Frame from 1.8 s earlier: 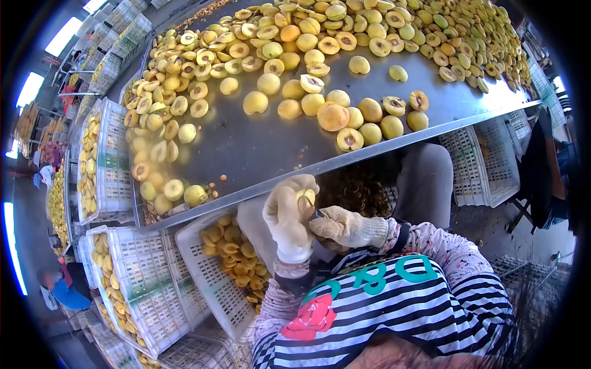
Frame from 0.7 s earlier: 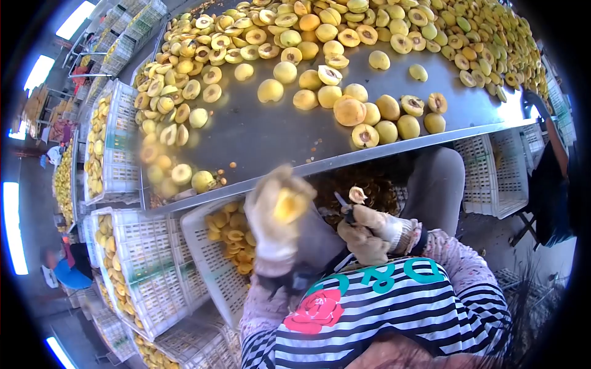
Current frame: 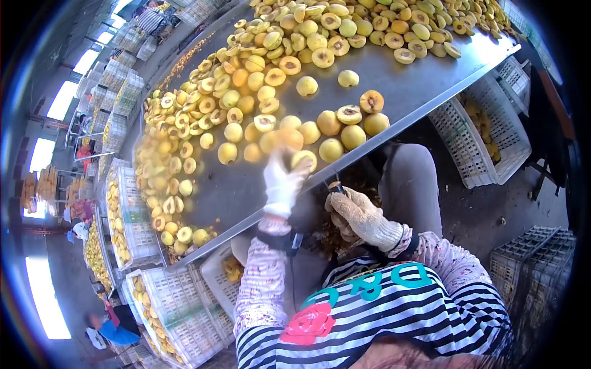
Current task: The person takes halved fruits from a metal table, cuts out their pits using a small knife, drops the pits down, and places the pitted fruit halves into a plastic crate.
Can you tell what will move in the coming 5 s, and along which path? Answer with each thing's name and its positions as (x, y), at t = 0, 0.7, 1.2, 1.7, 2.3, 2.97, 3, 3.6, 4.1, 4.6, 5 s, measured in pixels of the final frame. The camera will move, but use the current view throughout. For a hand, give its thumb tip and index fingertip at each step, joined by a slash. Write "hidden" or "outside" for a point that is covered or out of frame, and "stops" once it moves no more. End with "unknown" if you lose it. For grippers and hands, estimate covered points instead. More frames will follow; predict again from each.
small pitting knife with loop blade: (336, 187) (301, 236) (286, 248) (294, 248) (303, 248) (291, 226) (293, 226) (279, 225) (295, 238) (297, 218) (328, 195)
yellow peach half: (304, 162) (283, 227) (266, 240) (279, 235) (268, 229) (271, 235) (271, 236) (274, 242) (274, 243) hidden hidden
large orange peach half: (289, 140) (290, 147) (290, 147) (290, 147) (290, 147) (290, 147) (290, 147) (290, 147) (290, 147) (290, 147) (296, 152)
left hand: (309, 158)/(298, 151) (269, 208)/(290, 210) (244, 218)/(263, 200) (280, 212)/(306, 207) (230, 212)/(260, 201) (259, 226)/(273, 206) (261, 226)/(276, 206) (257, 230)/(278, 226) (264, 226)/(277, 230) (230, 232)/(230, 225) (307, 160)/(300, 142)
right hand: (332, 200)/(328, 210) (291, 249)/(298, 247) (280, 256)/(293, 267) (293, 251)/(307, 265) (297, 264)/(302, 250) (286, 244)/(290, 228) (288, 244)/(292, 229) (276, 251)/(280, 249) (286, 257)/(289, 242) (298, 230)/(300, 232) (327, 210)/(330, 218)

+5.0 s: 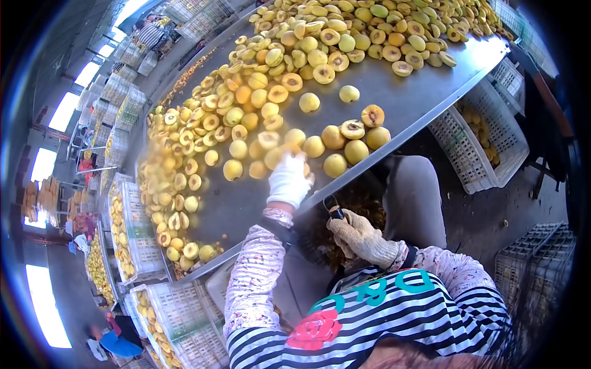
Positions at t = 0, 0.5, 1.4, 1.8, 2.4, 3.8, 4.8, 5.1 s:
small pitting knife with loop blade: (334, 209) (304, 239) (292, 262) (303, 249) (320, 222) (288, 242) (303, 243) (303, 252)
large orange peach half: (301, 168) (289, 233) (279, 252) (289, 234) hidden hidden hidden hidden
golden peach half: (259, 170) (259, 170) (259, 170) (259, 170) (234, 169) (288, 235) (296, 229) (296, 237)
left hand: (312, 175)/(304, 158) (263, 224)/(284, 218) (257, 242)/(275, 231) (266, 220)/(278, 210) (242, 181)/(239, 169) (259, 238)/(274, 228) (271, 226)/(288, 216) (266, 234)/(283, 225)
right hand: (333, 223)/(337, 231) (298, 251)/(302, 248) (289, 274)/(299, 280) (313, 242)/(322, 270) (323, 232)/(331, 249) (283, 250)/(293, 262) (299, 254)/(303, 262) (302, 263)/(312, 274)

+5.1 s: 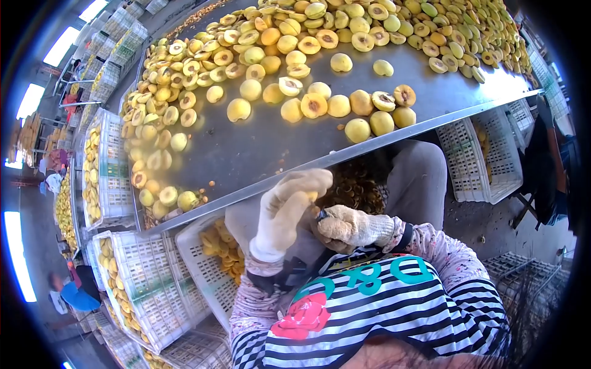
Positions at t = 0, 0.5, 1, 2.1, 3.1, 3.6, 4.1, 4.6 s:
small pitting knife with loop blade: (320, 214) (310, 214) (301, 225) (328, 209) (325, 197) (310, 211) (304, 209) (293, 195)
golden peach half: (311, 196) (299, 199) (297, 205) (275, 205) hidden hidden hidden hidden
yellow peach half: (292, 110) (292, 110) (292, 110) (292, 110) (303, 141) (299, 199) (280, 207) (283, 206)
left hand: (296, 182)/(317, 174) (282, 185)/(300, 164) (279, 189)/(302, 173) (252, 194)/(269, 181) (304, 126)/(304, 124) (283, 184)/(300, 181) (256, 202)/(280, 177) (279, 201)/(290, 191)
right hand: (319, 227)/(326, 241) (302, 225)/(306, 228) (311, 221)/(318, 249) (329, 220)/(333, 241) (328, 206)/(326, 208) (303, 222)/(305, 218) (300, 222)/(306, 236) (287, 216)/(291, 217)

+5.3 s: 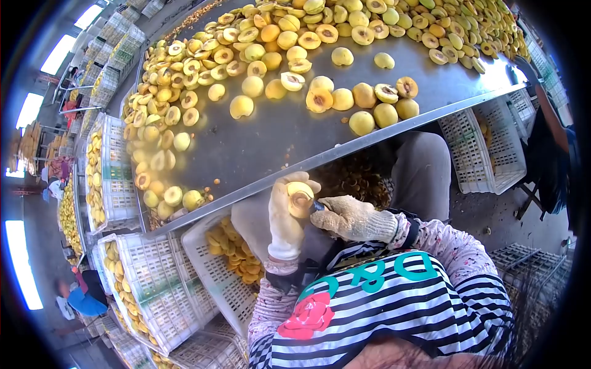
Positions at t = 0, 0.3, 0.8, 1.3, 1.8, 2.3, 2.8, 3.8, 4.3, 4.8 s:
small pitting knife with loop blade: (317, 205) (315, 205) (318, 209) (317, 206) (312, 213) (304, 217) (320, 198) (345, 236) (323, 217) (345, 180)
yellow peach half: (299, 198) (300, 193) (307, 187) (311, 188) (298, 197) (293, 197) (310, 185) (367, 206) (285, 204) hidden
left hand: (279, 185)/(304, 178) (283, 186)/(300, 173) (294, 179)/(308, 159) (289, 178)/(299, 154) (298, 175)/(314, 163) (287, 175)/(300, 158) (288, 170)/(301, 154) (360, 176)/(380, 180) (265, 182)/(282, 173) (301, 99)/(302, 86)
right hand: (311, 219)/(317, 219) (306, 216)/(310, 218) (312, 219)/(323, 235) (319, 213)/(333, 234) (314, 216)/(328, 236) (316, 207)/(324, 237) (318, 208)/(332, 232) (352, 249)/(357, 253) (329, 233)/(339, 246) (349, 192)/(338, 194)

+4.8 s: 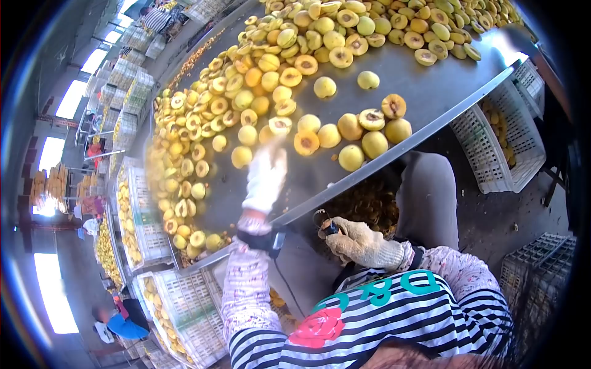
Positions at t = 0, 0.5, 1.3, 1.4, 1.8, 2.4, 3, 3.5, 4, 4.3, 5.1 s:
small pitting knife with loop blade: (328, 226) (332, 219) (307, 249) (306, 250) (309, 253) (324, 235) (325, 231) (316, 243) (303, 244) (308, 249) (297, 263)
orange peach half with red centre: (307, 142) (310, 202) (290, 241) (290, 242) (300, 239) hidden hidden hidden hidden hidden hidden
pale yellow peach half: (241, 157) (241, 157) (241, 157) (241, 157) (241, 157) (241, 157) (270, 198) (297, 234) (285, 233) (293, 235) (297, 253)
left hand: (281, 153)/(281, 138) (316, 205)/(313, 191) (271, 232)/(281, 222) (272, 236)/(282, 222) (278, 230)/(294, 217) (212, 197)/(217, 187) (252, 181)/(271, 178) (270, 224)/(290, 225) (262, 237)/(269, 214) (274, 239)/(286, 225) (286, 246)/(297, 250)
right hand: (330, 238)/(325, 238) (333, 235)/(333, 243) (296, 262)/(306, 254) (295, 264)/(303, 258) (318, 245)/(328, 272) (328, 246)/(339, 263) (327, 246)/(330, 251) (306, 255)/(316, 252) (299, 254)/(312, 267) (301, 259)/(307, 266) (294, 266)/(312, 281)

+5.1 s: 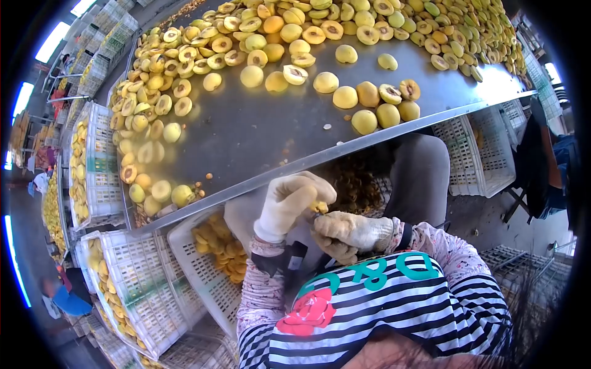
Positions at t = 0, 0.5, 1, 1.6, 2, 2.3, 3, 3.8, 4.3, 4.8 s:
small pitting knife with loop blade: (316, 218) (315, 217) (337, 201) (376, 166) (357, 179) (334, 193) (318, 208) (323, 213) (323, 196) (343, 201)
pale yellow peach half: (318, 204) (286, 202) hidden hidden hidden hidden hidden hidden hidden hidden
pale peach half with dark pit: (295, 74) (295, 74) (295, 74) (299, 104) (264, 155) (318, 176) (306, 193) (317, 196) (317, 176) (291, 201)
deep yellow peach half: (276, 82) (276, 82) (276, 82) (266, 129) (260, 164) (239, 168) stops
left hand: (314, 192)/(325, 199) (260, 180)/(278, 180) (247, 158)/(247, 140) (308, 110)/(308, 87) (273, 148)/(263, 142) (304, 167)/(312, 160) (290, 168)/(311, 166) (300, 177)/(316, 160) (294, 156)/(312, 141) (278, 182)/(286, 166)
right hand: (313, 221)/(330, 241) (328, 215)/(341, 240) (340, 214)/(344, 226) (377, 180)/(377, 193) (359, 194)/(360, 208) (330, 207)/(327, 217) (310, 220)/(307, 220) (319, 226)/(333, 242) (338, 183)/(348, 216) (355, 201)/(352, 234)

